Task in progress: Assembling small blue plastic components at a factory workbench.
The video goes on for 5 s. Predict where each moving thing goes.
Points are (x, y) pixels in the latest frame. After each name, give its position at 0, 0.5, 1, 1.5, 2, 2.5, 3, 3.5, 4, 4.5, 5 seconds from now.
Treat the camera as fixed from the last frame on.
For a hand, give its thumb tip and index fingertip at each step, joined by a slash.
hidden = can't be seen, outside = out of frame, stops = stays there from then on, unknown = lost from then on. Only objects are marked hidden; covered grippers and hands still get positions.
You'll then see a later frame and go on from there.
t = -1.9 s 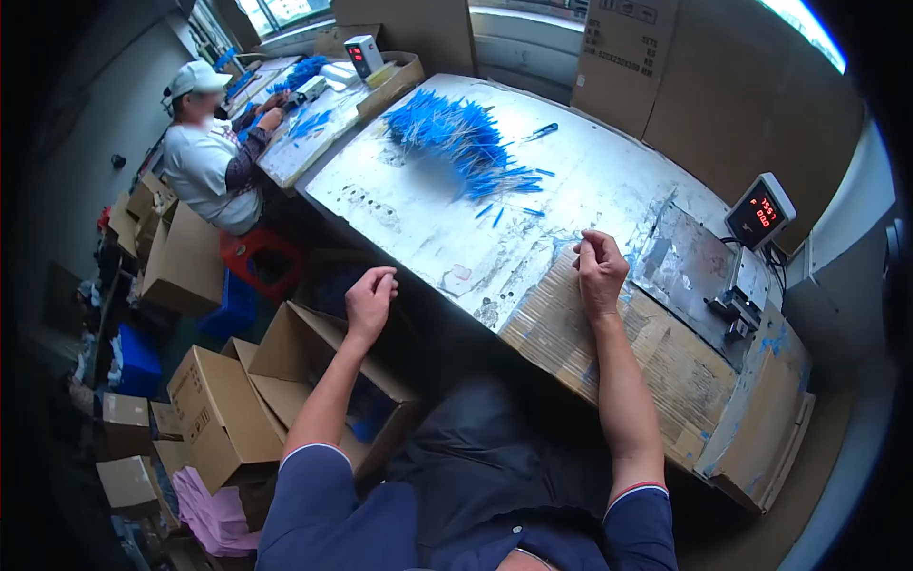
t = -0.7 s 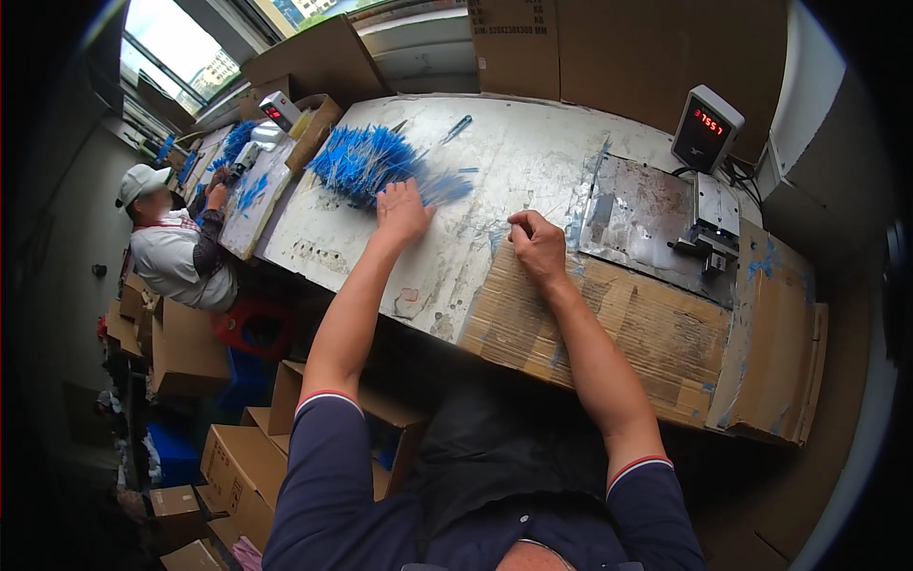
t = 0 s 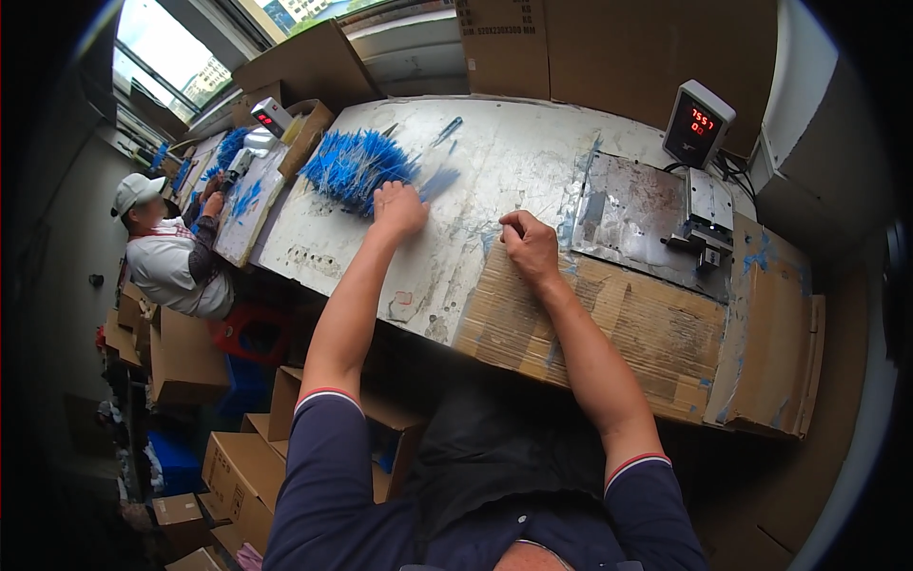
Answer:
large bunch of blue-tipped plastic sticks: (431, 187) (451, 206) (456, 221) (464, 223) (471, 225) (473, 227) (485, 223) (483, 217) (482, 218) (481, 202) (457, 152)
left hand: (426, 207)/(406, 192) (449, 222)/(431, 208) (407, 178)/(401, 183) (427, 213)/(420, 214) (426, 192)/(417, 199) (454, 200)/(454, 192) (500, 234)/(466, 203) (495, 230)/(481, 189) (480, 232)/(472, 214) (474, 217)/(472, 193) (473, 150)/(467, 131)
right hand: (508, 227)/(502, 222) (509, 226)/(504, 220) (504, 227)/(502, 220) (485, 260)/(481, 223) (497, 245)/(498, 223) (495, 245)/(498, 233) (523, 229)/(517, 216) (544, 215)/(544, 199) (541, 214)/(542, 200) (543, 214)/(544, 201) (530, 207)/(535, 201)

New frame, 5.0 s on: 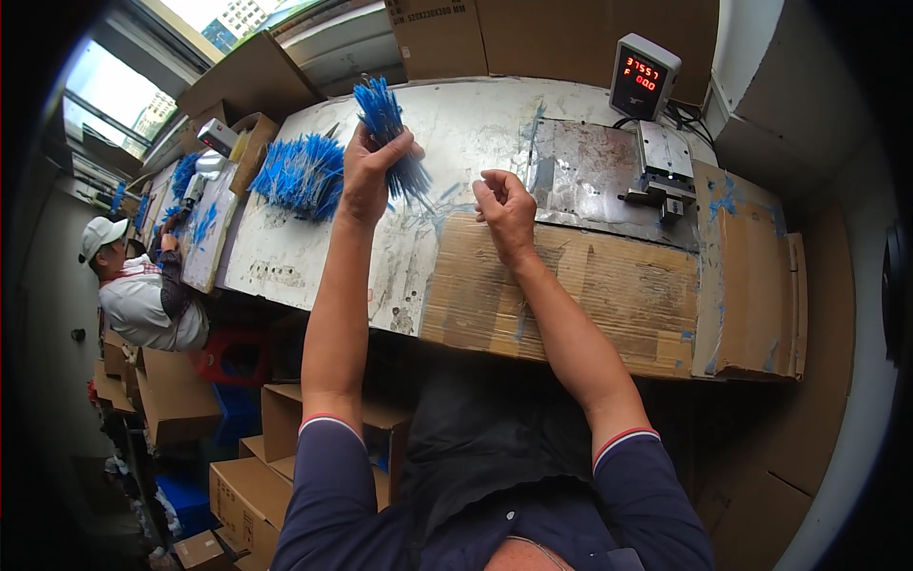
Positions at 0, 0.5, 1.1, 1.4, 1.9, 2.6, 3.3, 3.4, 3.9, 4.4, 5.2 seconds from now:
large bunch of blue-tipped plastic sticks: (391, 140) (406, 164) (414, 163) (441, 169) (432, 166) (423, 165) (459, 161) (463, 160) (452, 164) (449, 168) (443, 169)
left hand: (408, 135)/(400, 118) (425, 160)/(414, 147) (423, 152)/(418, 132) (436, 148)/(442, 141) (430, 147)/(430, 135) (431, 149)/(430, 142) (478, 158)/(469, 143) (483, 161)/(475, 147) (476, 160)/(466, 146) (473, 163)/(462, 150) (462, 159)/(450, 147)
right hand: (477, 183)/(481, 177) (459, 191)/(469, 184) (489, 177)/(486, 180) (491, 179)/(482, 185) (481, 199)/(479, 192) (522, 172)/(521, 167) (485, 188)/(487, 188) (485, 192)/(488, 191) (487, 202)/(490, 201) (481, 208)/(482, 200) (484, 209)/(484, 203)

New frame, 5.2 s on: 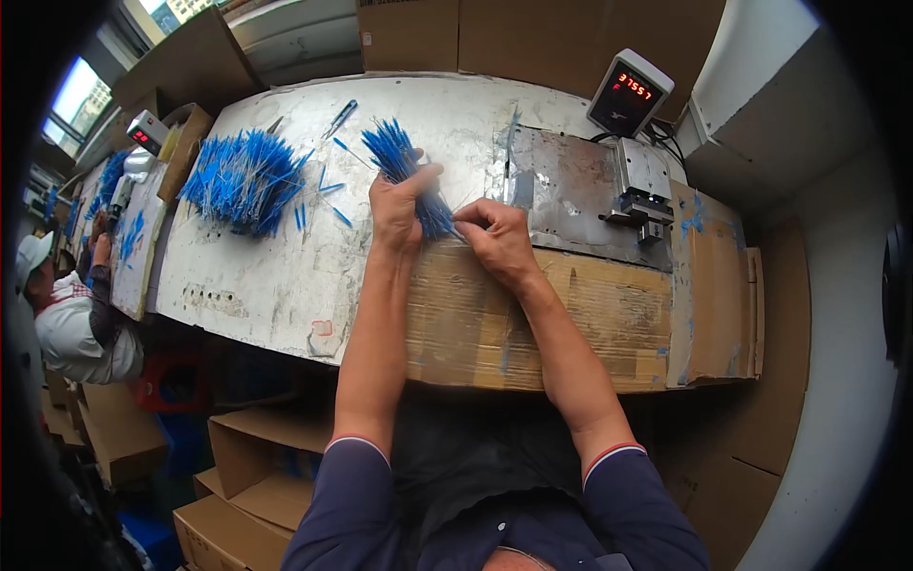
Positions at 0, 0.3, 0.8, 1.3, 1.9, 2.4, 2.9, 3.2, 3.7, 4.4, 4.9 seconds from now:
large bunch of blue-tipped plastic sticks: (411, 178) (415, 177) (420, 175) (444, 178) (481, 199) (477, 198) (478, 195) (482, 195) (476, 193) (489, 211) (484, 210)
small bunch of blue-tipped plastic sticks: hidden hidden hidden hidden hidden hidden (534, 175) (536, 187) (541, 178) (547, 187) (601, 190)
left hand: (435, 168)/(419, 153) (438, 168)/(422, 153) (446, 167)/(431, 154) (471, 180)/(458, 161) (502, 203)/(500, 191) (499, 204)/(497, 188) (500, 203)/(498, 186) (506, 203)/(500, 187) (498, 192)/(491, 183) (510, 221)/(506, 203) (507, 221)/(503, 204)
right hand: (459, 228)/(458, 220) (465, 221)/(462, 215) (468, 207)/(466, 210) (475, 203)/(474, 197) (499, 180)/(496, 178) (517, 175)/(509, 176) (529, 174)/(521, 173) (524, 175)/(521, 170) (541, 169)/(533, 168) (533, 167)/(528, 169) (613, 171)/(598, 176)

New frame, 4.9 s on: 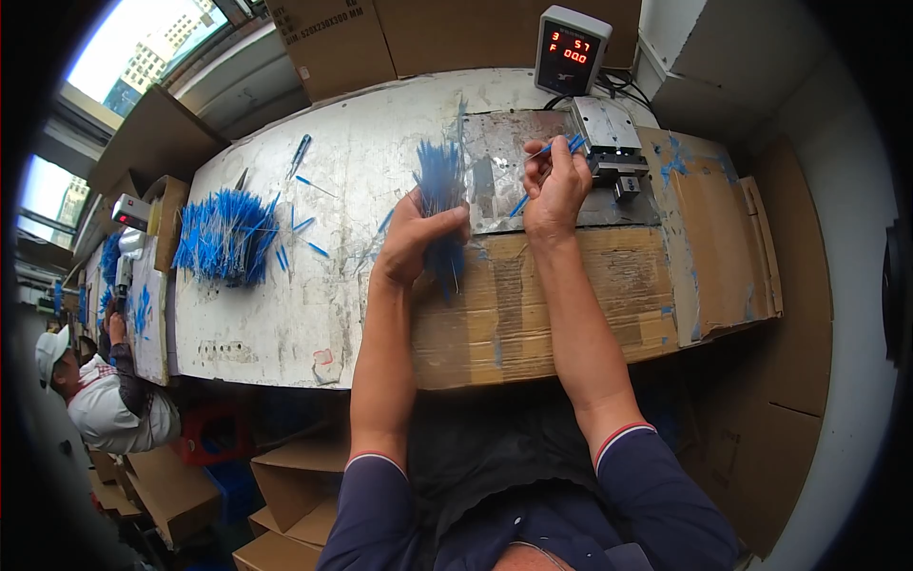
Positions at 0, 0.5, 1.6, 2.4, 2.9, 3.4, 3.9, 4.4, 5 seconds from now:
large bunch of blue-tipped plastic sticks: (442, 210) (437, 206) (432, 203) (400, 201) (391, 205) (407, 205) (364, 208) (372, 199) (410, 195)
small bunch of blue-tipped plastic sticks: (558, 157) (480, 177) (492, 177) (540, 167) (535, 169) (478, 195) (463, 193) (456, 201) (461, 191)
left hand: (466, 216)/(461, 199) (462, 203)/(455, 189) (456, 197)/(447, 183) (413, 179)/(403, 170) (392, 181)/(388, 174) (413, 179)/(416, 168) (370, 179)/(356, 184) (391, 176)/(377, 178) (434, 192)/(428, 181)
right hand: (565, 135)/(551, 144) (445, 182)/(454, 175) (456, 172)/(459, 177) (530, 141)/(528, 151) (517, 147)/(520, 151) (451, 181)/(451, 180) (439, 199)/(435, 180) (439, 208)/(438, 208) (439, 191)/(430, 196)

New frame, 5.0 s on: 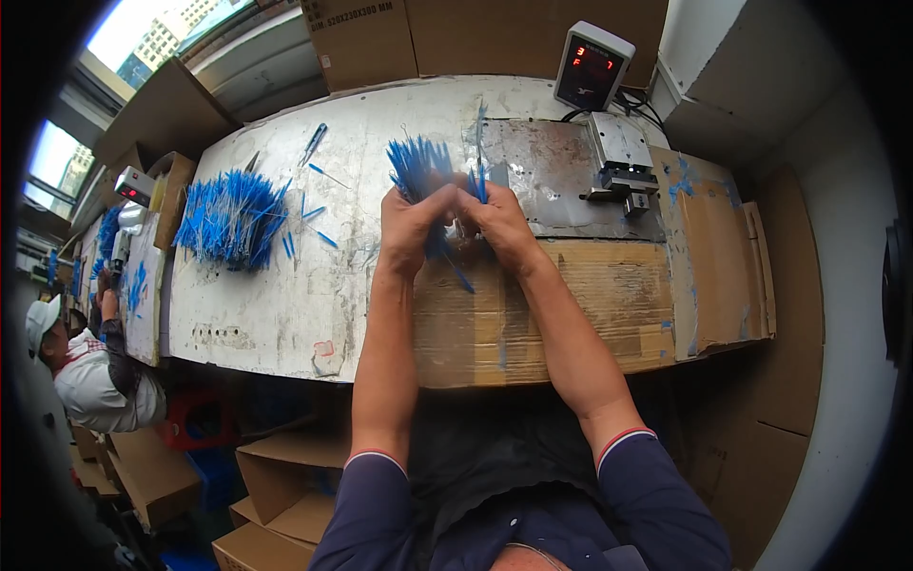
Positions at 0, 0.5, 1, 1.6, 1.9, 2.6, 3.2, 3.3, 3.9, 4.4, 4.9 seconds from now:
large bunch of blue-tipped plastic sticks: (428, 193) (430, 198) (395, 195) (369, 201) (368, 201) (360, 204) (372, 198) (360, 205) (372, 198) (421, 206) (449, 219)
small bunch of blue-tipped plastic sticks: (478, 193) (480, 177) (508, 171) (478, 189) (448, 220) (437, 222) (446, 224) (437, 229) (479, 190) (497, 177) (493, 176)
left hand: (452, 191)/(447, 180) (463, 195)/(461, 179) (411, 173)/(405, 166) (355, 174)/(361, 173) (342, 180)/(351, 179) (335, 182)/(348, 184) (349, 179)/(362, 180) (332, 183)/(345, 184) (365, 175)/(371, 172) (432, 193)/(442, 166) (467, 215)/(472, 195)
right hand: (457, 191)/(447, 195) (467, 184)/(460, 190) (493, 172)/(493, 170) (457, 207)/(450, 202) (423, 241)/(418, 220) (414, 234)/(420, 238) (419, 245)/(424, 241) (417, 249)/(423, 247) (451, 197)/(449, 193) (470, 181)/(472, 184) (464, 195)/(468, 192)

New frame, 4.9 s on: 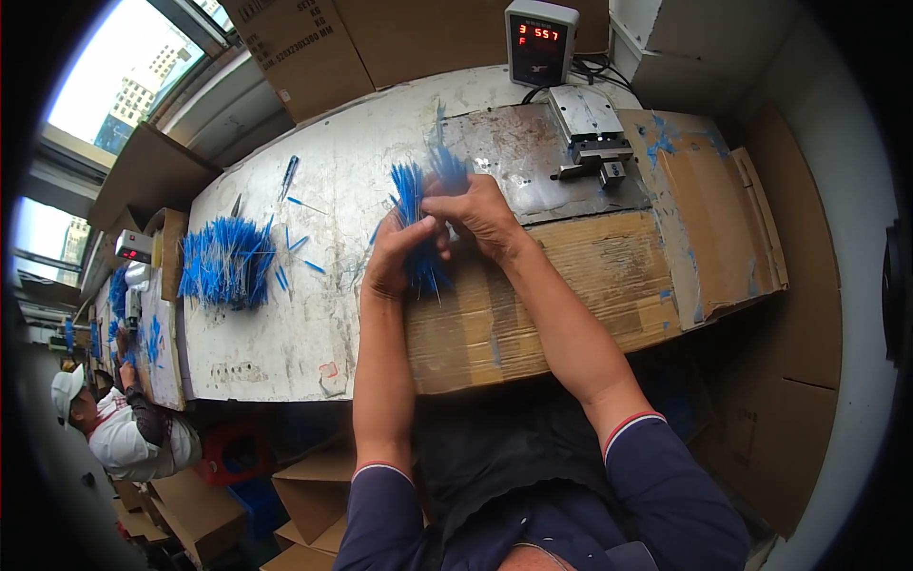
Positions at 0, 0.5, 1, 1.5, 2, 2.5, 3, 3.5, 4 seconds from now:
large bunch of blue-tipped plastic sticks: (418, 228) (417, 224) (413, 224) (413, 223) (390, 216) (386, 213) (384, 216) (417, 221) (419, 225)
small bunch of blue-tipped plastic sticks: (451, 177) (464, 175) (466, 171) (479, 165) (513, 157) (478, 178) (421, 209) (452, 174) (463, 171)
left hand: (432, 222)/(438, 200) (430, 215)/(436, 200) (427, 216)/(435, 207) (432, 220)/(425, 214) (408, 198)/(399, 183) (396, 194)/(384, 180) (399, 201)/(393, 183) (435, 210)/(439, 197) (438, 216)/(443, 202)
right hand: (426, 203)/(430, 199) (436, 191)/(441, 190) (438, 181)/(443, 184) (449, 170)/(456, 170) (488, 147)/(484, 154) (456, 173)/(446, 180) (427, 213)/(417, 203) (430, 194)/(431, 191) (438, 191)/(439, 192)

